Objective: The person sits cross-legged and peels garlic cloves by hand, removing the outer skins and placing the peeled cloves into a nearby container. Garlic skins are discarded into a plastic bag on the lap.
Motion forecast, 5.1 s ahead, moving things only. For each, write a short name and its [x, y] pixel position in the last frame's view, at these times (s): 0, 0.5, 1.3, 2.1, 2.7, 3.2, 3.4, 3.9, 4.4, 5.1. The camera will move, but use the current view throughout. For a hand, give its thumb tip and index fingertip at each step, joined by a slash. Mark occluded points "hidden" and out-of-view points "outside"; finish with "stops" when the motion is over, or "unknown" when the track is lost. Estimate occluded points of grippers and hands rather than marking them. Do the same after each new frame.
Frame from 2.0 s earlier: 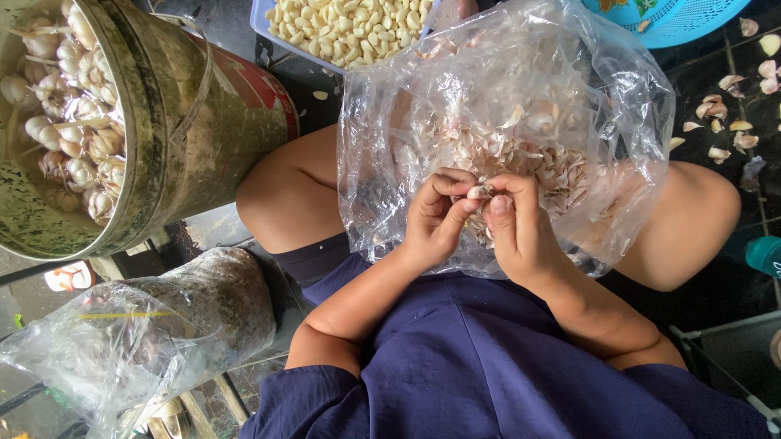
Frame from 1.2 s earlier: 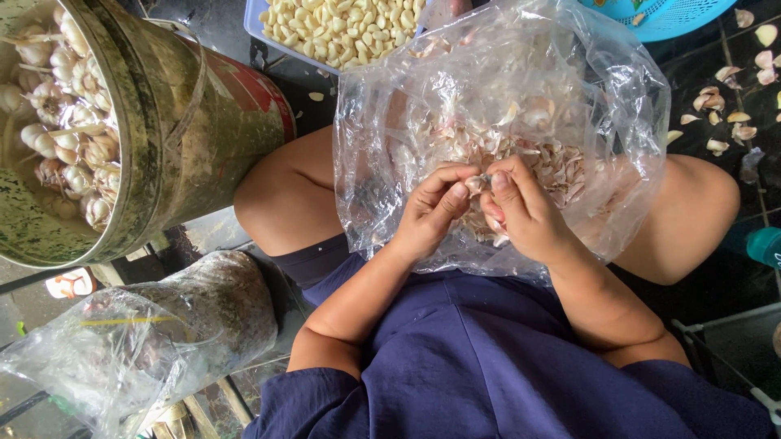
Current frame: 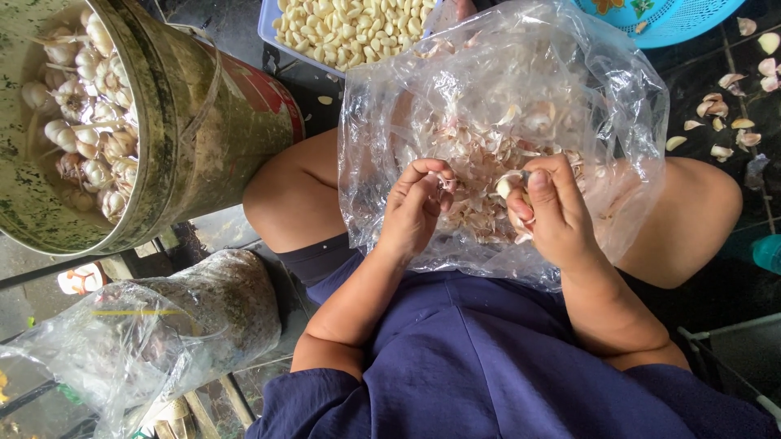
garlic clove: [506, 185] [461, 184] [337, 54] hidden hidden hidden hidden hidden hidden hidden
garlic clove: hidden hidden hidden [481, 190] [480, 195] [482, 205] [482, 208] [483, 209] [480, 195] [471, 185]
left hand: [439, 181]/[446, 170] [465, 190]/[465, 180] [333, 70]/[328, 22] [488, 205]/[485, 193] [482, 211]/[477, 187] [486, 209]/[481, 198] [483, 209]/[480, 202] [484, 210]/[478, 210] [483, 208]/[482, 187] [472, 199]/[464, 180]
right hand: [536, 176]/[516, 181] [535, 184]/[523, 180] [495, 182]/[501, 168] [501, 204]/[489, 184] [491, 211]/[482, 188] [507, 209]/[489, 197] [504, 213]/[487, 199] [502, 213]/[487, 203] [499, 202]/[486, 189] [510, 191]/[503, 180]

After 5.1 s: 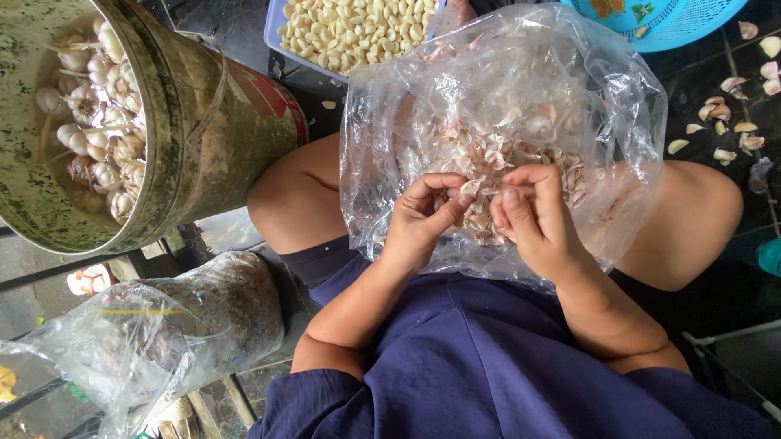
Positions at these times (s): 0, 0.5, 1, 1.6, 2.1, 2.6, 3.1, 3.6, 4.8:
right hand: [507, 193]/[501, 182] [489, 198]/[476, 188] [502, 181]/[479, 174] [493, 200]/[480, 185] [496, 196]/[481, 190] [494, 195]/[483, 185] [493, 201]/[487, 188] [486, 207]/[476, 192] [488, 216]/[482, 198]

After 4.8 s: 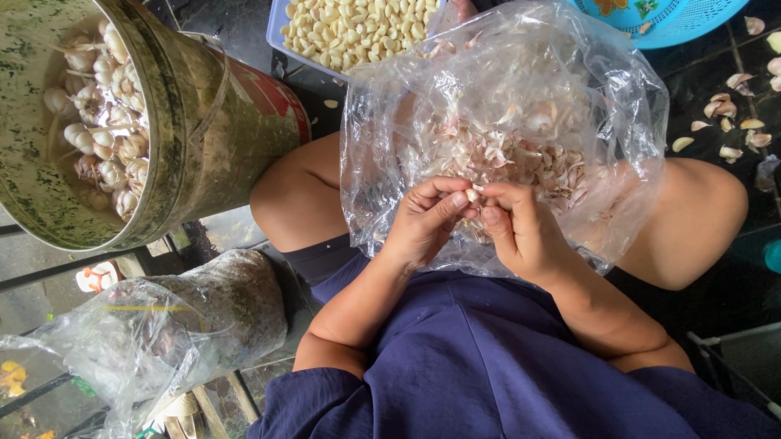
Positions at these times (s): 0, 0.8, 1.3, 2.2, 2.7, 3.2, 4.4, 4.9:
garlic clove: [472, 195] [469, 196] [472, 203] [455, 186] hidden hidden hidden hidden
garlic clove: hidden hidden hidden hidden hidden [485, 164] [490, 192] [496, 192]
small peeling knife: hidden hidden hidden hidden [513, 191] [527, 176] hidden hidden
left hand: [462, 197]/[466, 185] [465, 203]/[467, 187] [469, 205]/[469, 192] [440, 171]/[452, 176] [296, 32]/[293, 3] [468, 172]/[468, 133] [491, 204]/[476, 175] [502, 205]/[493, 195]
right hand: [492, 210]/[486, 192] [493, 209]/[483, 193] [495, 206]/[481, 195] [509, 180]/[517, 176] [497, 196]/[499, 171] [489, 173]/[494, 151] [519, 191]/[495, 181] [519, 195]/[503, 186]

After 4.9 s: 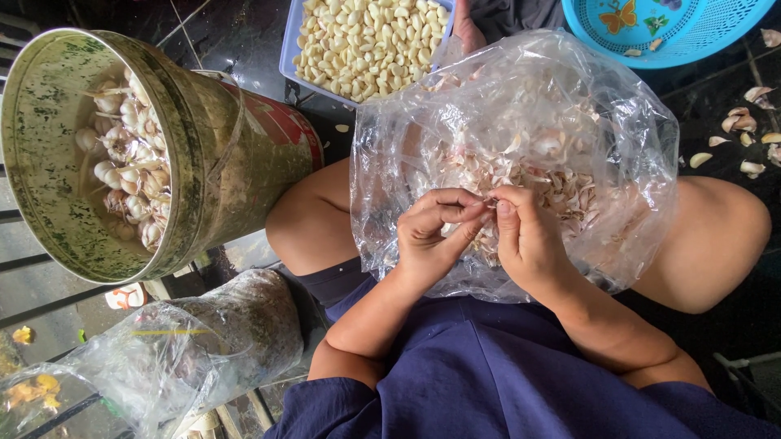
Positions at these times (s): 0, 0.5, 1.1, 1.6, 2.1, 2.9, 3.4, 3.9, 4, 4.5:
garlic clove: [487, 204] [491, 197] [478, 203] [480, 211] [482, 213] [492, 214] [493, 203] [468, 201] stops
left hand: [491, 217]/[482, 208] [493, 209]/[492, 208] [481, 207]/[473, 192] [479, 216]/[473, 203] [480, 220]/[475, 206] [486, 214]/[488, 201] [492, 211]/[489, 191] [464, 204]/[473, 185] [470, 209]/[471, 182] [476, 212]/[452, 175]
right hand: [510, 206]/[495, 197] [509, 189]/[498, 192] [505, 203]/[487, 196] [504, 214]/[487, 204] [505, 215]/[486, 199] [514, 202]/[496, 203] [513, 200]/[498, 199] [520, 191]/[510, 197] [511, 199]/[510, 196] [500, 216]/[484, 201]

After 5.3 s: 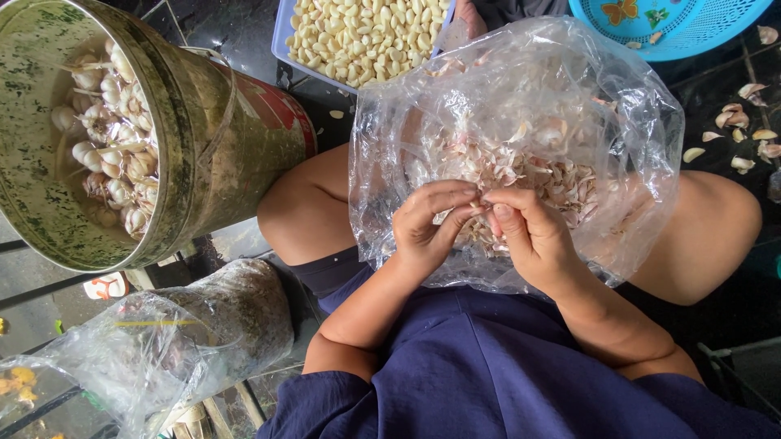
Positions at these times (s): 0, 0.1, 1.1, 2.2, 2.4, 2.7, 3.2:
garlic clove: [481, 201] [480, 203] [497, 212] [490, 208] [493, 203] [478, 199] [484, 205]
left hand: [485, 209]/[477, 196] [482, 211]/[473, 195] [501, 221]/[503, 196] [495, 216]/[486, 189] [488, 213]/[482, 194] [482, 208]/[469, 186] [487, 212]/[478, 198]
right hand: [500, 207]/[482, 198] [507, 198]/[488, 189] [525, 201]/[504, 193] [504, 195]/[502, 200] [520, 198]/[502, 192] [502, 205]/[497, 192] [499, 207]/[487, 194]

